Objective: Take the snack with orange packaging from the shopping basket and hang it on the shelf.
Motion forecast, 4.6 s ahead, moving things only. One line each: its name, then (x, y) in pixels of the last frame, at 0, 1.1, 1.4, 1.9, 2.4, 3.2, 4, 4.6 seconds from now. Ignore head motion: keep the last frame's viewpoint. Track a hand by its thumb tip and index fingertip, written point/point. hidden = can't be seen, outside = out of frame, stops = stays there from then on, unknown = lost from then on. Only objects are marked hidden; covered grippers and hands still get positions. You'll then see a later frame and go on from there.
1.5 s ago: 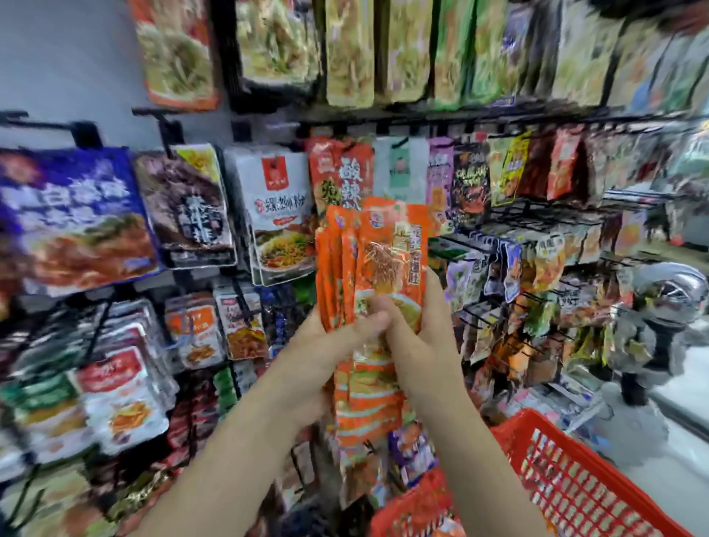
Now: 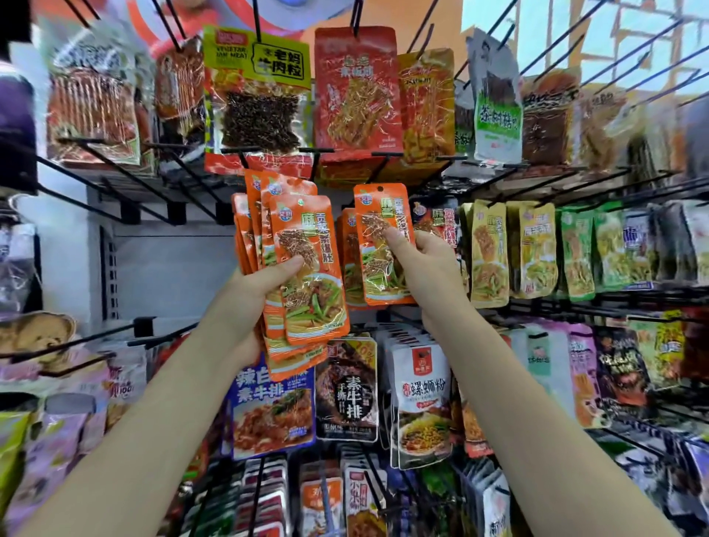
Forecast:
bunch of orange snack packets: (290, 271) (290, 269) (294, 271) (302, 271) (297, 272) (301, 277) stops
left hand: (306, 263)/(306, 248) (305, 253)/(316, 249) (311, 255)/(325, 259) (318, 268)/(323, 255) (310, 255)/(319, 251) (323, 272)/(322, 253) (313, 270)/(319, 257) (322, 269)/(323, 254)
right hand: (390, 224)/(399, 258) (362, 258)/(366, 273) (392, 238)/(390, 265) (391, 241)/(407, 252) (375, 239)/(381, 246) (388, 242)/(410, 246) (394, 240)/(397, 246) (357, 260)/(370, 267)

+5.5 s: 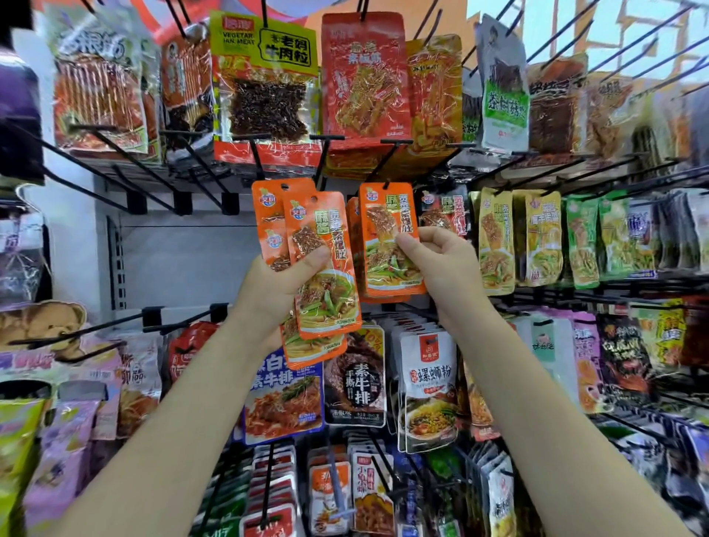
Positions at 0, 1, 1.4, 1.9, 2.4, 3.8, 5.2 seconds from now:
bunch of orange snack packets: (309, 271) (307, 274) (311, 271) (314, 272) (314, 270) (324, 257) (393, 240)
left hand: (328, 252)/(326, 244) (323, 256)/(334, 251) (332, 252)/(337, 247) (333, 254)/(339, 249) (337, 254)/(335, 249) (327, 252)/(335, 254) (363, 222)/(363, 239)
right hand: (397, 233)/(400, 235) (412, 234)/(414, 244) (400, 237)/(405, 247) (412, 230)/(414, 241) (403, 234)/(425, 239) (394, 227)/(400, 242) (403, 215)/(409, 235)

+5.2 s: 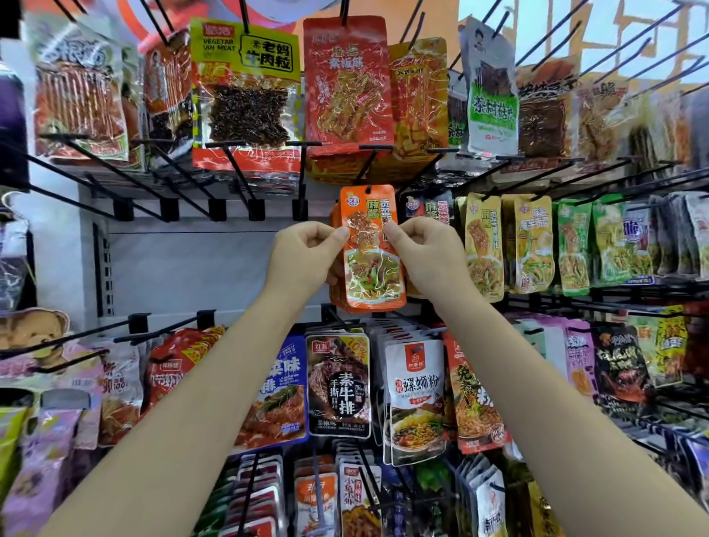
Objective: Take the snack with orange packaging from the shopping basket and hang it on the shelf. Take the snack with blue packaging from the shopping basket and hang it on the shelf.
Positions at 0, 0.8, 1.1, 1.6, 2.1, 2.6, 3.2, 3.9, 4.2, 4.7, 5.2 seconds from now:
bunch of orange snack packets: (371, 248) (359, 254) stops
bunch of blue snack packets: hidden hidden hidden outside outside outside outside outside outside (191, 502) outside
left hand: (344, 229)/(343, 247) (353, 264)/(346, 217) (455, 332)/(451, 314) outside outside outside outside outside outside (194, 497)/(197, 501) outside
right hand: (384, 221)/(390, 242) (373, 257)/(381, 224) (506, 351)/(500, 332) outside outside outside outside outside outside (202, 523)/(252, 459) outside

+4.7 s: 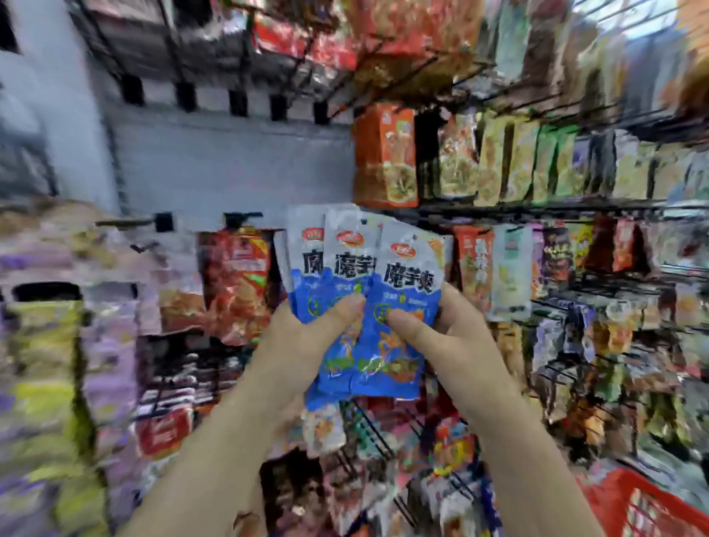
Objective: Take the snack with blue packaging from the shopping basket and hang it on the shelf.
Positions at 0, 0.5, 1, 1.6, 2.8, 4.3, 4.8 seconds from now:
bunch of blue snack packets: (363, 307) outside outside outside outside outside outside
left hand: (370, 301)/(372, 304) outside outside outside outside/(13, 130) outside outside
right hand: (379, 316)/(388, 285) (36, 120)/(1, 54) (61, 59)/outside (75, 75)/(80, 35) (76, 51)/(66, 4) (68, 54)/outside (83, 72)/(82, 29)

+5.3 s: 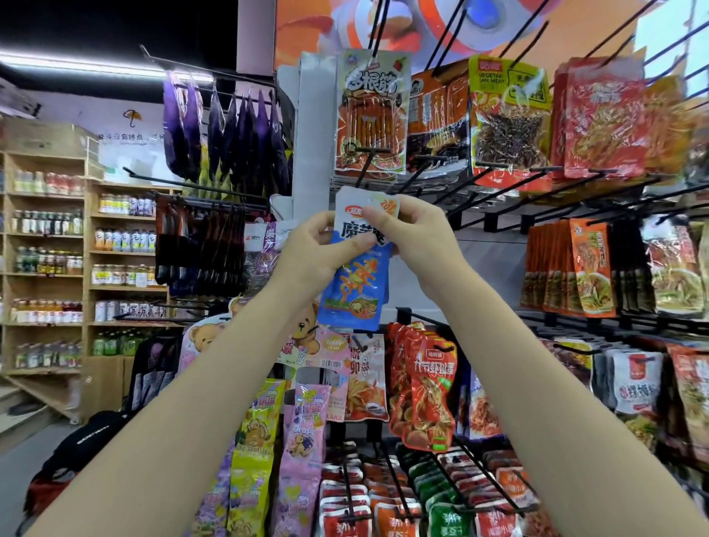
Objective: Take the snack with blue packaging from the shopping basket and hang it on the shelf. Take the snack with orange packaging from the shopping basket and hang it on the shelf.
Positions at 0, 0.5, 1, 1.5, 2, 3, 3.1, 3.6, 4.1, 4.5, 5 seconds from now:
bunch of blue snack packets: (358, 261) (366, 242) (371, 240) (371, 242) (356, 249) (352, 247) (352, 247) hidden hidden hidden hidden
left hand: (373, 232)/(359, 223) (356, 182)/(359, 192) (356, 178)/(362, 190) (362, 177)/(362, 202) (349, 197)/(349, 209) (360, 262)/(354, 238) (416, 310)/(412, 282) outside outside outside outside
right hand: (367, 208)/(365, 213) (373, 176)/(371, 197) (380, 175)/(377, 198) (376, 175)/(383, 198) (373, 206)/(381, 231) (417, 258)/(416, 256) (478, 317)/(475, 302) outside outside outside outside

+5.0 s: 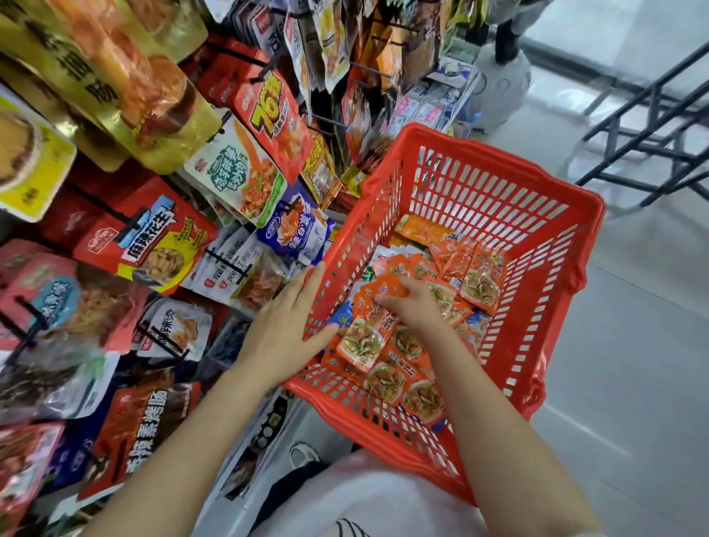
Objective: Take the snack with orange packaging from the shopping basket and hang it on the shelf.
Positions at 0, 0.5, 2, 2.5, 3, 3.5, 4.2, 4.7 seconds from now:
bunch of orange and blue snack packets: (373, 321) (386, 293) (380, 280) (357, 285) (300, 313) outside hidden hidden
left hand: (338, 320)/(318, 257) (391, 292)/(360, 238) (363, 273)/(346, 261) (344, 286)/(344, 274) (297, 321)/(317, 302) outside unknown
right hand: (371, 296)/(385, 282) (399, 262)/(400, 244) (440, 249)/(458, 244) (410, 264)/(434, 238) (322, 313)/(314, 302) (81, 528)/outside unknown

